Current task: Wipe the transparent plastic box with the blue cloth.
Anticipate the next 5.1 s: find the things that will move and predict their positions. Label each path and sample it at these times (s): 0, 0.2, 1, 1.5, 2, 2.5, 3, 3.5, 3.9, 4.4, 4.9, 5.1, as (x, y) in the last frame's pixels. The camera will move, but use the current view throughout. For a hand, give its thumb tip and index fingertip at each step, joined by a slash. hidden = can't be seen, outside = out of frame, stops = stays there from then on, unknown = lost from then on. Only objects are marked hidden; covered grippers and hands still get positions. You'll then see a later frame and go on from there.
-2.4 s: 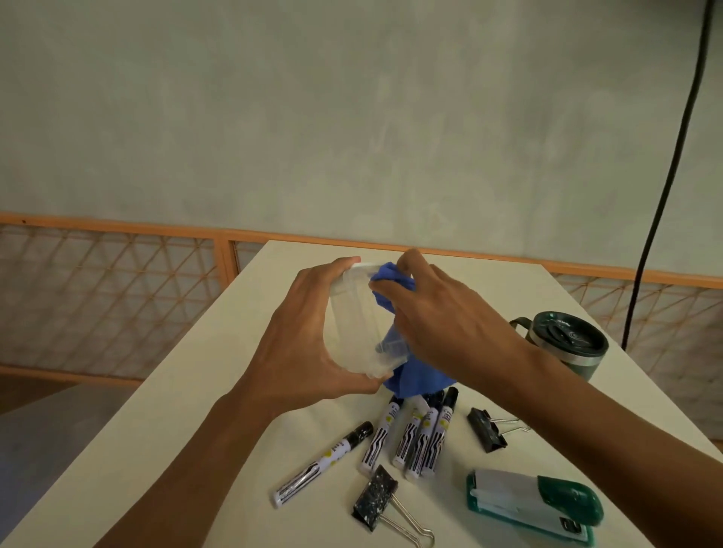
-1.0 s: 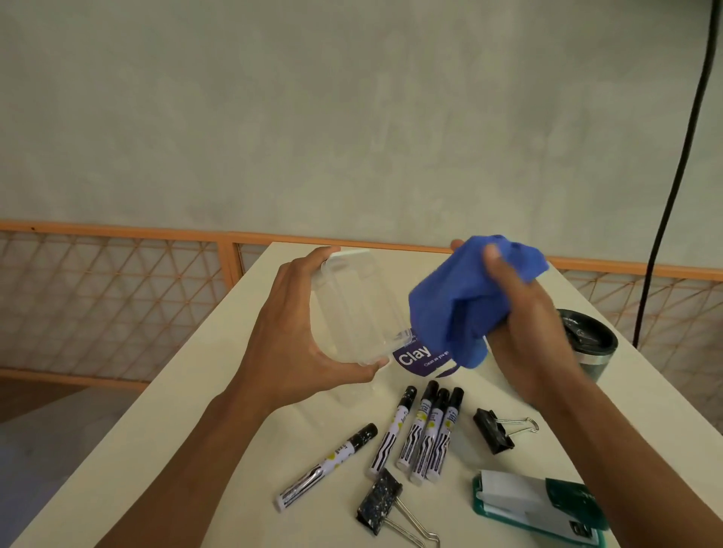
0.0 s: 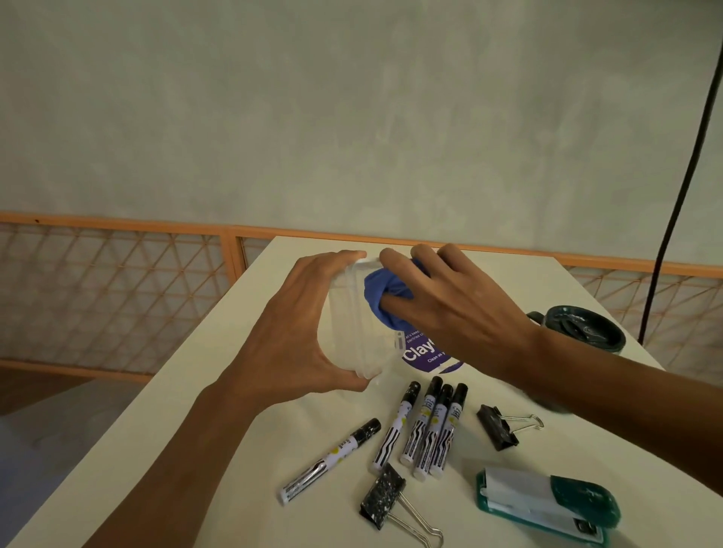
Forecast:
blue cloth: (384, 296) (391, 319) (391, 319) (354, 314) (351, 278) (363, 321) (375, 314) (389, 320) (360, 296) (420, 307) (409, 302) (412, 276)
transparent plastic box with white handle: (361, 320) (363, 316) (354, 288) (337, 278) (333, 289) (341, 280) (351, 286) (364, 297) (350, 305) (359, 287) (352, 255) (370, 237)
left hand: (373, 379)/(359, 261) (369, 371)/(362, 258) (370, 347)/(329, 244) (370, 347)/(324, 250) (381, 354)/(335, 245) (368, 348)/(314, 241) (374, 357)/(332, 244) (379, 360)/(344, 250) (380, 361)/(338, 251) (376, 353)/(330, 238) (366, 254)/(340, 243) (357, 209)/(363, 248)
right hand: (431, 289)/(405, 296) (442, 315)/(407, 322) (425, 317)/(404, 316) (362, 318)/(346, 318) (366, 281)/(361, 275) (393, 355)/(366, 339) (418, 309)/(403, 310) (427, 319)/(413, 328) (400, 332)/(362, 319) (444, 339)/(432, 322) (447, 315)/(411, 271) (405, 270)/(410, 237)

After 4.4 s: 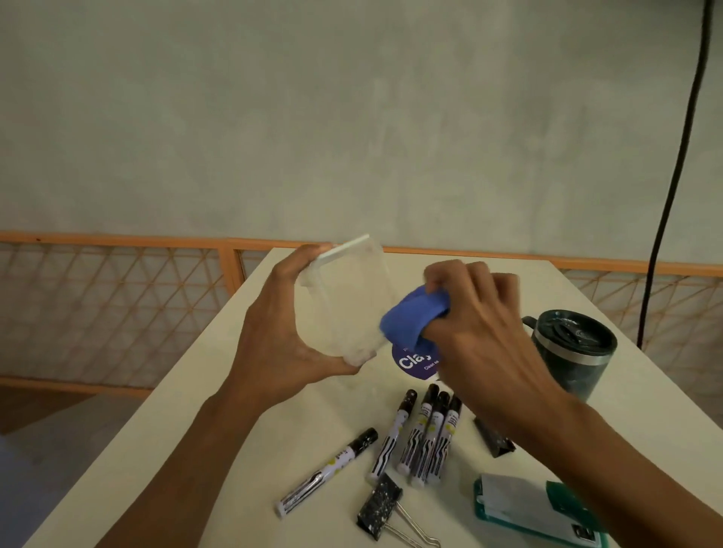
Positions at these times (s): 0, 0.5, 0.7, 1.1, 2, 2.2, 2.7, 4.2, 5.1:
blue cloth: (412, 316) (400, 312) (403, 286) (437, 249) (465, 326) (444, 325) (444, 320) (427, 319) (385, 343)
transparent plastic box with white handle: (350, 298) (343, 267) (360, 249) (385, 225) (365, 302) (361, 313) (355, 326) (362, 311) (376, 302)
left hand: (369, 363)/(320, 252) (356, 266)/(332, 255) (345, 223)/(355, 260) (376, 216)/(352, 229) (344, 337)/(336, 306) (344, 338)/(338, 311) (328, 312)/(350, 320) (338, 312)/(345, 314) (347, 308)/(349, 310)
right hand: (437, 347)/(424, 331) (438, 323)/(402, 281) (395, 281)/(399, 248) (395, 241)/(432, 205) (443, 307)/(448, 294) (425, 330)/(424, 307) (434, 328)/(423, 315) (418, 339)/(417, 317) (412, 370)/(389, 342)

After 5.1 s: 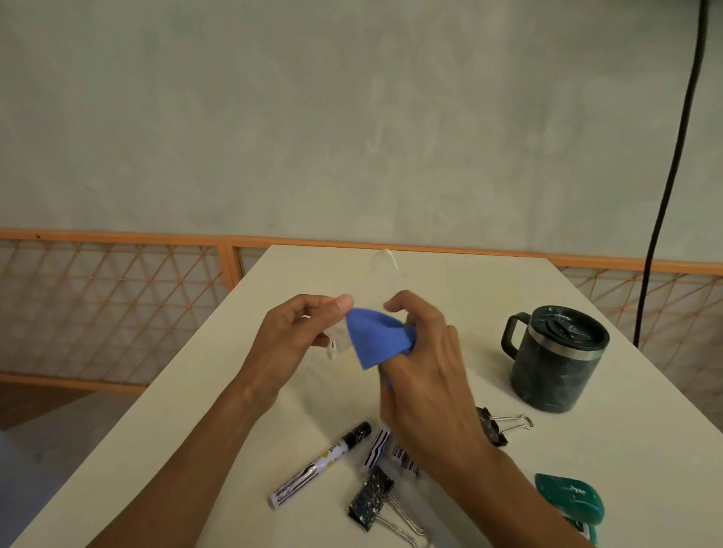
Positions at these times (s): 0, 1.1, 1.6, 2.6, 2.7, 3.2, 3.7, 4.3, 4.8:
blue cloth: (377, 337) (392, 328) (386, 329) (397, 312) (429, 292) (400, 313) (372, 334) (382, 335) (368, 323)
transparent plastic box with white handle: (368, 296) (335, 282) (339, 283) (355, 282) (372, 297) (354, 311) (354, 324) (363, 331) (358, 340)
left hand: (339, 302)/(342, 304) (321, 284)/(352, 299) (324, 289)/(366, 307) (338, 288)/(372, 298) (360, 310)/(381, 303) (359, 354)/(335, 276) (363, 355)/(340, 288) (379, 356)/(356, 294) (389, 359)/(351, 294)
right hand: (404, 363)/(381, 335) (402, 351)/(377, 313) (397, 352)/(373, 313) (398, 341)/(388, 299) (428, 327)/(424, 283) (427, 369)/(411, 346) (406, 392)/(383, 387) (391, 372)/(386, 367) (381, 356)/(353, 339)

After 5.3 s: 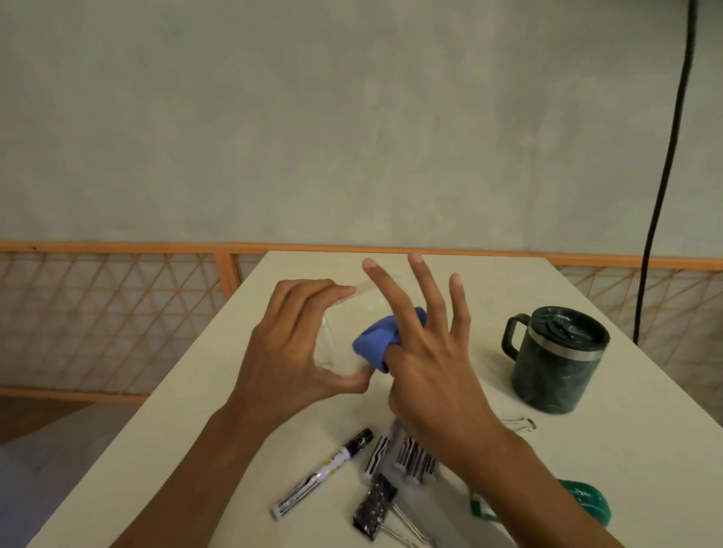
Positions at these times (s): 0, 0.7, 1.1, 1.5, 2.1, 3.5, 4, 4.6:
blue cloth: (380, 341) (387, 320) (428, 324) (436, 339) (458, 304) (407, 325) (412, 324) (413, 323)
transparent plastic box with white handle: (356, 328) (366, 341) (389, 344) (406, 367) (354, 290) (352, 292) (351, 290) (366, 309)
left hand: (367, 352)/(335, 289) (387, 368)/(354, 294) (398, 410)/(377, 295) (373, 386)/(376, 297) (330, 315)/(309, 272) (318, 307)/(349, 293) (309, 307)/(352, 291) (326, 314)/(359, 297)
right hand: (400, 375)/(390, 384) (403, 342)/(396, 352) (421, 324)/(420, 335) (411, 349)/(410, 362) (462, 299)/(432, 295) (410, 354)/(407, 339) (388, 327)/(372, 317) (430, 367)/(416, 336)

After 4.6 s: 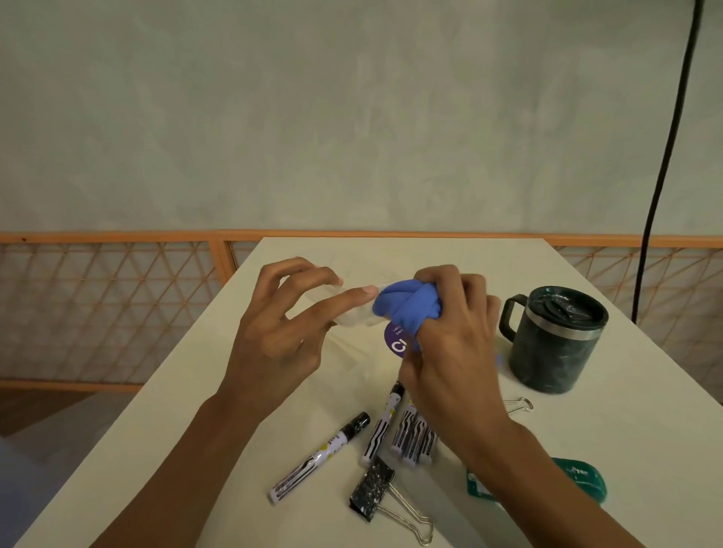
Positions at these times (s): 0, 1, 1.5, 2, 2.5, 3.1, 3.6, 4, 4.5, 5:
blue cloth: (408, 305) (415, 309) (394, 325) (439, 299) (451, 294) (445, 297) (439, 304) stops
transparent plastic box with white handle: (359, 292) (345, 280) (351, 280) (345, 280) (262, 289) (254, 318) (247, 321) (231, 319) (228, 312) (225, 317)
left hand: (318, 298)/(351, 280) (321, 295)/(328, 264) (318, 295)/(335, 268) (337, 309)/(327, 266) (264, 308)/(261, 269) (256, 337)/(270, 308) (220, 337)/(226, 308) (247, 332)/(219, 303) (248, 320)/(196, 302) (248, 335)/(196, 317)
right hand: (425, 350)/(411, 319) (395, 320)/(402, 310) (375, 336)/(373, 319) (413, 307)/(413, 284) (431, 303)/(438, 291) (427, 306)/(438, 302) (420, 315)/(433, 316) (419, 315)/(431, 317) (414, 318)/(427, 307) (421, 317)/(432, 306)

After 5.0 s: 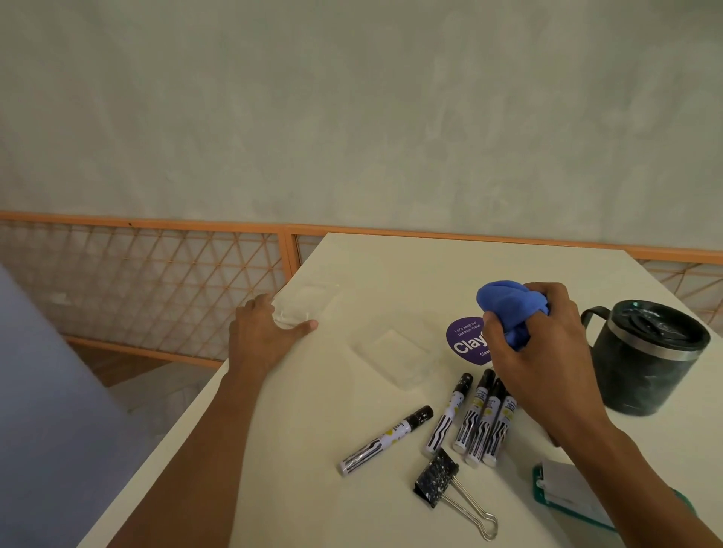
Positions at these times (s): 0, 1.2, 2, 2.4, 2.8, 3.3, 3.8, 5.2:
blue cloth: (512, 305) (509, 307) (504, 308) (506, 301) (463, 322) (461, 321) (460, 319) (471, 316)
plain transparent plastic box: (396, 353) (396, 353) (396, 353) (403, 307) (399, 293) (399, 295) (402, 301) (405, 298)
left hand: (317, 321)/(273, 301) (322, 313)/(273, 305) (431, 372)/(376, 305) (403, 318)/(389, 296) (404, 305)/(383, 283) (421, 321)/(371, 274) (410, 314)/(382, 280) (405, 327)/(383, 275)
right hand: (493, 319)/(505, 309) (488, 320)/(501, 309) (492, 316)/(488, 295) (495, 315)/(490, 276) (471, 335)/(454, 291) (487, 366)/(466, 314) (479, 357)/(453, 304) (488, 350)/(473, 301)

